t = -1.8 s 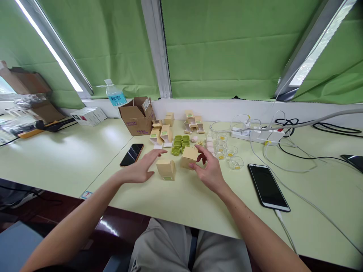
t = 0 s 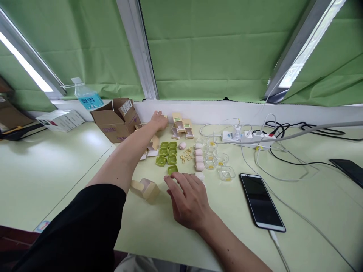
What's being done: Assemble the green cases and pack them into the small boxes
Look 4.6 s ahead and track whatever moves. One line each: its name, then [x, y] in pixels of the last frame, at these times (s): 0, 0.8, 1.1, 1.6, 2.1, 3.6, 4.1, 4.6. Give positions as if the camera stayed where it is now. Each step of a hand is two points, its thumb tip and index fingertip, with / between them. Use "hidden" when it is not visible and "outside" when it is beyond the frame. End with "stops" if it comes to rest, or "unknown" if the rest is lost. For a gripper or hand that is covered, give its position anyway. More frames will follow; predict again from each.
small tan box with flip lid: [146, 190] [146, 190] [146, 190] [173, 200] stops
green case base: [172, 171] [172, 171] [176, 168] [190, 154] [174, 147] [176, 160] [179, 164] [181, 171]
small yellow loop strap: hidden hidden hidden hidden hidden [187, 160] [187, 165] [184, 168]
left hand: [168, 130]/[167, 125] [136, 149]/[141, 145] [141, 189]/[131, 164] [169, 216]/[167, 175] [175, 153]/[178, 142] [172, 161]/[181, 150] [175, 167]/[185, 153] [179, 176]/[189, 160]
right hand: [173, 189]/[165, 179] [179, 174]/[176, 177] [185, 170]/[182, 172] [196, 161]/[193, 163] [178, 152]/[182, 144] [193, 161]/[191, 161] [190, 167]/[183, 165] [187, 168]/[182, 171]

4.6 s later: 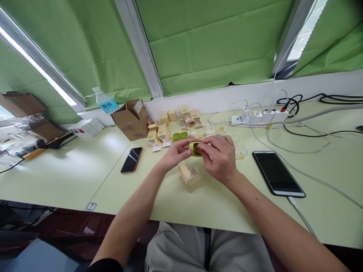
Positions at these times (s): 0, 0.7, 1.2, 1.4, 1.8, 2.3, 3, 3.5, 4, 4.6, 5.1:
left hand: [193, 152]/[201, 141] [195, 154]/[201, 144] [188, 149]/[197, 140] [187, 149]/[196, 140] [188, 148]/[195, 138] [189, 149]/[196, 139] [190, 149]/[196, 139] [192, 151]/[199, 143] [195, 155]/[200, 146] [189, 151]/[195, 139] [191, 146]/[193, 147]
right hand: [200, 146]/[196, 150] [201, 146]/[197, 150] [200, 149]/[195, 147] [196, 152]/[193, 148] [197, 151]/[189, 144] [197, 152]/[188, 143] [202, 147]/[195, 140] [200, 147]/[194, 147] [200, 148]/[196, 153] [194, 157]/[195, 139] [193, 153]/[192, 137]

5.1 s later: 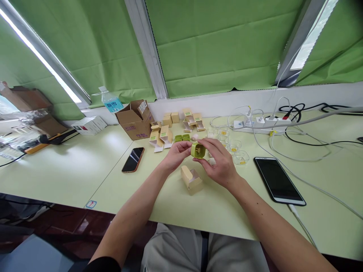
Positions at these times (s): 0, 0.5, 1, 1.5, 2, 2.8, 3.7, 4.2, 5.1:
green case base: [198, 150] [198, 151] [197, 151] [195, 151] [198, 150] [188, 138] [189, 139] [193, 144] [198, 147]
small yellow loop strap: [197, 150] [191, 150] hidden hidden hidden [183, 139] [183, 139] [186, 144] hidden
pale pink makeup sponge: hidden hidden hidden hidden hidden [218, 169] [208, 144] [202, 145] [203, 147]
left hand: [194, 149]/[196, 150] [194, 149]/[195, 149] [191, 148]/[201, 146] [190, 151]/[199, 148] [191, 148]/[201, 148] [185, 139]/[189, 136] [185, 139]/[189, 135] [192, 142]/[194, 136] [199, 148]/[200, 140]
right hand: [196, 156]/[196, 140] [196, 156]/[198, 142] [195, 157]/[194, 152] [195, 157]/[190, 154] [195, 155]/[192, 154] [225, 137]/[225, 134] [207, 148]/[211, 142] [199, 147]/[200, 141] [198, 147]/[199, 144]

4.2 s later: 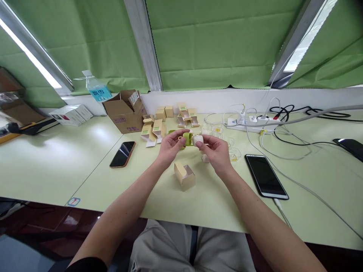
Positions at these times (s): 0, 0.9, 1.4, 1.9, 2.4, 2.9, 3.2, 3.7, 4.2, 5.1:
green case base: [188, 139] [193, 143] [191, 142] [190, 142] [186, 139] [183, 136] [182, 136] [186, 138] [192, 142] [203, 138]
pale pink makeup sponge: [198, 141] [199, 142] [197, 141] [196, 142] [194, 139] [190, 136] [188, 135] [190, 139] [197, 144] [203, 144]
clear plastic case cover: [234, 155] [234, 155] [234, 155] [234, 155] [234, 155] [233, 154] [211, 136] [201, 142] [199, 144] [203, 146]
left hand: [186, 137]/[189, 131] [194, 144]/[195, 135] [193, 143]/[194, 134] [190, 140]/[195, 134] [187, 138]/[190, 132] [183, 134]/[185, 129] [182, 134]/[184, 128] [186, 137]/[189, 130] [194, 145]/[193, 133] [184, 167]/[170, 144]
right hand: [194, 142]/[195, 137] [193, 142]/[193, 140] [193, 142]/[192, 139] [196, 141]/[191, 143] [199, 140]/[201, 133] [242, 157]/[236, 159] [210, 140]/[220, 131] [195, 147]/[196, 132] [191, 148]/[193, 135] [200, 143]/[202, 132]

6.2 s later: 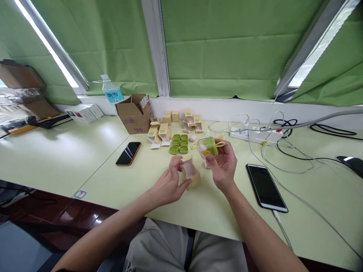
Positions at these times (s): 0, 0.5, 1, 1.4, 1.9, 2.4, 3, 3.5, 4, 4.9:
small tan box with flip lid: [191, 174] [189, 168] [188, 167] [189, 166] [190, 166] [190, 166] [189, 167] [189, 167] [190, 166] [166, 119]
green case base: [210, 146] [192, 159] [190, 161] [190, 162] [190, 164] hidden hidden hidden hidden hidden
small yellow loop strap: [220, 144] [195, 157] [190, 159] [190, 159] [190, 163] hidden hidden hidden hidden hidden
clear plastic case cover: [203, 149] [184, 160] hidden hidden hidden hidden hidden hidden hidden hidden
left hand: [189, 179]/[186, 162] [190, 170]/[190, 158] [190, 169]/[185, 158] [189, 169]/[186, 156] [188, 168]/[185, 153] [190, 160]/[188, 154] [188, 163]/[186, 162] [187, 164]/[187, 165] [188, 167]/[189, 154] [174, 121]/[174, 112]
right hand: [206, 153]/[212, 142] [188, 167]/[190, 152] [194, 166]/[189, 156] [192, 167]/[189, 161] [202, 159]/[197, 150] [195, 161]/[195, 153] [193, 164]/[194, 163] [197, 158]/[193, 164] [202, 155]/[198, 164] [189, 172]/[190, 178]

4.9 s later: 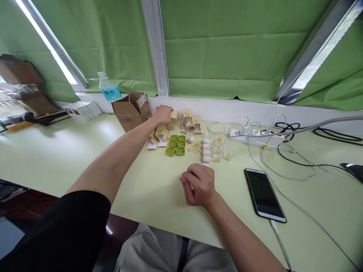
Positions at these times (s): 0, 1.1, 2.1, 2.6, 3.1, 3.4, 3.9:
small tan box with green label: [186, 127] [186, 127] [188, 124] [189, 109] [192, 143] [198, 146] [194, 145]
left hand: [172, 122]/[172, 112] [173, 128]/[172, 127] [192, 120]/[184, 117] [183, 117]/[183, 124] [177, 155]/[172, 165] [185, 160]/[180, 164] [189, 164]/[195, 151]
right hand: [183, 177]/[184, 183] [179, 180]/[183, 186] [180, 178]/[185, 185] [186, 174]/[187, 179] [190, 156]/[205, 146] [194, 155]/[209, 147] [194, 154]/[202, 149]

